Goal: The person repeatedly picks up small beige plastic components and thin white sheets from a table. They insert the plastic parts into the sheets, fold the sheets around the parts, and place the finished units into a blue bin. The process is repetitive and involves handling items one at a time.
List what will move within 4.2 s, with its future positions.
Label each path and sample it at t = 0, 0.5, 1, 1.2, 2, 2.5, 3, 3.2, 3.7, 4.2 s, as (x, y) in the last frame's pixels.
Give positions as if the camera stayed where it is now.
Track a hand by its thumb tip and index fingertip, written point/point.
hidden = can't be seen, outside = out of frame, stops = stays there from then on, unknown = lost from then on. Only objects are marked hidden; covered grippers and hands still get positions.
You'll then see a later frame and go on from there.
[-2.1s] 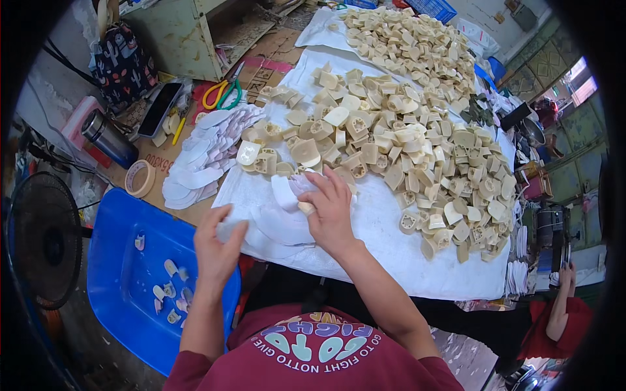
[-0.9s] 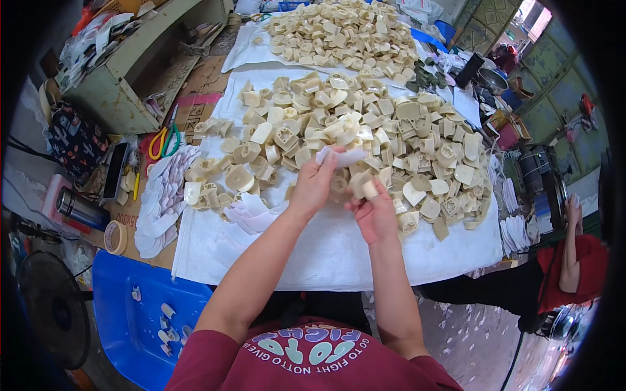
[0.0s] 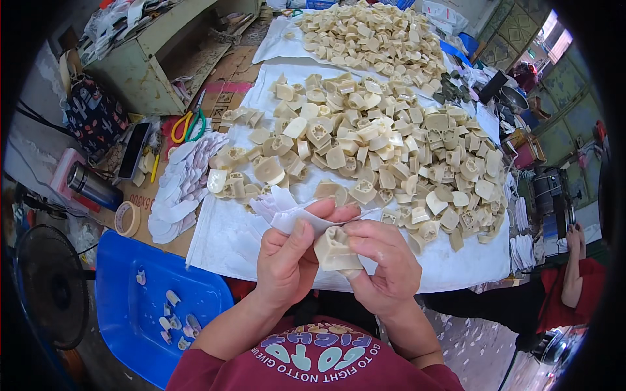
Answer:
thin white sheet with pink backing: (315, 222) (328, 215) (329, 229) (329, 234) (336, 214) (332, 223) (351, 233) (349, 231) (331, 229) (316, 227)
beige plastic heel-shaped part: (335, 249) (341, 232) (343, 232) (342, 239) (346, 226) (327, 235) (338, 242) (339, 230) (333, 226) (329, 228)
left hand: (302, 222)/(330, 200) (318, 221)/(330, 206) (332, 236)/(335, 222) (331, 231)/(338, 198) (332, 223)/(337, 216) (315, 251)/(315, 237) (324, 257)/(331, 248) (323, 245)/(332, 238) (327, 232)/(329, 223) (328, 230)/(323, 221)
right hand: (343, 258)/(352, 240) (353, 246)/(360, 226) (351, 241)/(353, 227) (353, 247)/(354, 233) (338, 235)/(345, 223) (340, 260)/(350, 220) (371, 244)/(358, 228) (356, 242)/(346, 221) (334, 240)/(340, 221) (342, 230)/(342, 225)

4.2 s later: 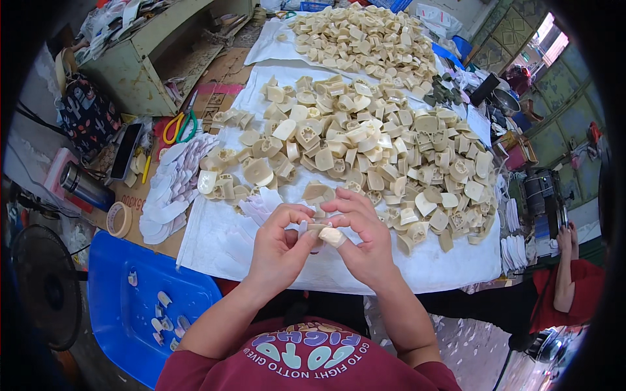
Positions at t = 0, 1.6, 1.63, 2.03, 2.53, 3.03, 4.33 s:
thin white sheet with pink backing: (304, 229) (315, 207) (314, 207) (318, 220) (323, 228) (325, 222) (292, 215)
beige plastic heel-shaped part: (317, 230) (317, 219) (318, 220) (331, 224) (320, 239) (325, 235) (291, 229)
left hand: (316, 232)/(311, 223) (306, 210)/(308, 175) (307, 214)/(308, 175) (323, 245)/(306, 174) (305, 246)/(327, 208) (312, 246)/(320, 214) (302, 239)/(282, 222)
right hand: (330, 232)/(330, 226) (318, 231)/(314, 198) (319, 232)/(315, 198) (326, 240)/(318, 200) (337, 224)/(324, 216) (340, 223)/(327, 214) (294, 232)/(292, 206)

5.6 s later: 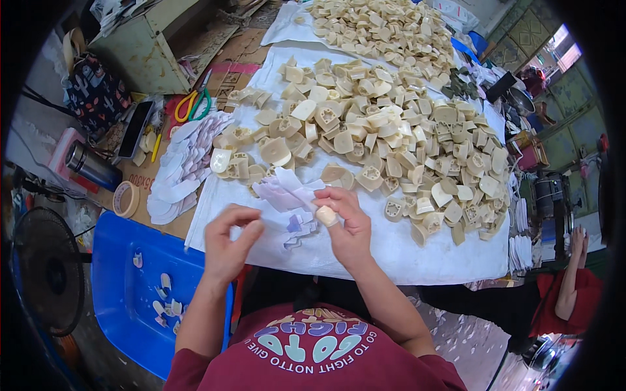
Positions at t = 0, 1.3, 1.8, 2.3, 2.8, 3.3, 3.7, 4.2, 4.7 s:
thin white sheet with pink backing: (298, 188) (247, 192) (303, 181) (356, 171) (329, 210) (321, 214) (334, 208) (333, 223) (332, 222)
beige plastic heel-shaped part: hidden hidden (377, 197) (394, 183) (341, 243) (345, 242) (345, 225) (347, 228) (350, 220)
left hand: (258, 224)/(259, 208) (226, 193)/(238, 179) (284, 163)/(308, 161) (353, 163)/(367, 158) (305, 197)/(327, 189) (310, 205)/(335, 193) (324, 211)/(335, 203) (329, 223)/(338, 209) (331, 213)/(342, 201)
right hand: (319, 215)/(316, 206) (342, 181)/(332, 158) (372, 203)/(374, 187) (406, 191)/(396, 178) (352, 247)/(359, 228) (354, 246)/(363, 230) (357, 238)/(364, 219) (358, 237)/(359, 223) (341, 234)/(347, 217)

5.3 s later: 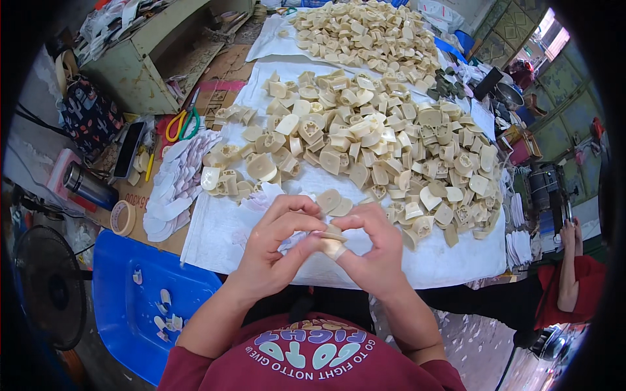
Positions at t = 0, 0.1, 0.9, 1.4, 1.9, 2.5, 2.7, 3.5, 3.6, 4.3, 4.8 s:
thin white sheet with pink backing: (318, 235) (312, 246) (327, 240) (335, 236) (321, 213) (312, 228) (312, 230) (306, 218) (308, 227) (320, 227) (324, 234)
beige plastic heel-shaped part: (332, 234) (326, 232) (323, 225) (323, 239) (328, 217) (309, 241) (312, 237) (318, 224) (321, 232) (319, 239) (322, 223)
left hand: (316, 242)/(320, 231) (311, 247)/(314, 237) (315, 239)/(321, 232) (325, 236)/(321, 225) (316, 228)/(316, 202) (281, 208)/(305, 192) (296, 212)/(300, 185) (302, 222)/(293, 179) (306, 236)/(293, 181) (306, 253)/(314, 218) (329, 231)/(311, 210)
right hand: (327, 245)/(334, 223) (331, 246)/(339, 211) (335, 245)/(332, 222) (337, 241)/(334, 226) (336, 235)/(337, 221) (315, 249)/(309, 216) (313, 241)/(305, 215) (313, 244)/(309, 207) (316, 248)/(310, 210) (334, 229)/(323, 218) (342, 208)/(324, 198)

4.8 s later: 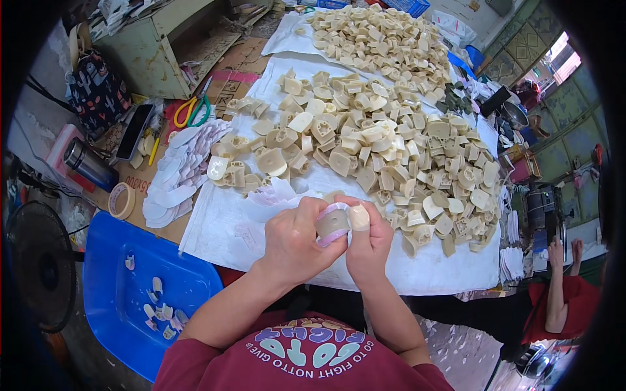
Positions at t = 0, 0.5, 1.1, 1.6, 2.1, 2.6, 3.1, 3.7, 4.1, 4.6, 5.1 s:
thin white sheet with pink backing: (333, 235) (319, 202) (314, 223) (276, 277) (174, 312) hidden hidden hidden hidden hidden hidden
beige plastic heel-shaped part: (332, 224) (317, 215) (312, 233) (277, 261) (173, 315) hidden hidden hidden hidden hidden hidden
left hand: (337, 232)/(322, 209) (331, 227)/(311, 207) (317, 216)/(324, 186) (272, 227)/(287, 210) (178, 312)/(170, 314) (176, 222)/(187, 226) (186, 144)/(191, 149) (183, 145)/(187, 149) (176, 189)/(181, 190) (224, 370)/(227, 374) (251, 243)/(251, 246)
right hand: (352, 210)/(335, 199) (340, 217)/(328, 194) (328, 232)/(315, 240) (288, 249)/(273, 257) (376, 314)/(370, 314) (361, 319)/(360, 317) (350, 312)/(347, 299) (310, 231)/(304, 217) (280, 222)/(273, 212) (280, 212)/(273, 208) (285, 211)/(283, 206)

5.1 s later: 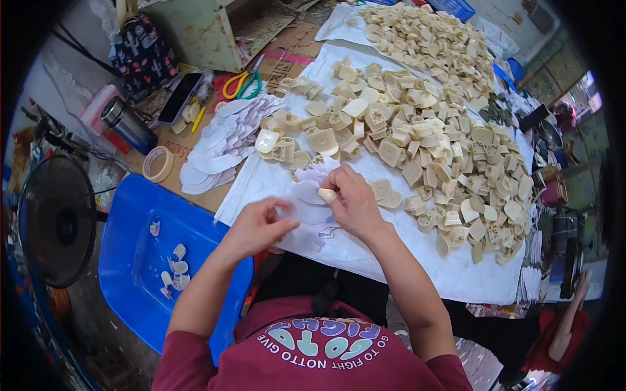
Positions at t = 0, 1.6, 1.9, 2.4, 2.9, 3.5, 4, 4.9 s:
thin white sheet with pink backing: (310, 192) (407, 151) (390, 158) (363, 197) (376, 200) (380, 213) (369, 230) (382, 230)
beige plastic heel-shaped part: hidden (441, 189) (388, 203) (376, 229) (389, 226) (387, 222) (384, 224) (385, 218)
left hand: (292, 220)/(290, 223) (405, 146)/(409, 142) (384, 149)/(391, 143) (354, 187)/(372, 180) (369, 198)/(387, 194) (371, 224)/(377, 211) (376, 218)/(392, 195) (369, 233)/(378, 221)
right hand: (331, 193)/(331, 186) (445, 193)/(446, 189) (388, 216)/(395, 194) (387, 239)/(396, 221) (394, 236)/(410, 221) (394, 240)/(400, 222) (382, 237)/(389, 220) (389, 235)/(410, 202)

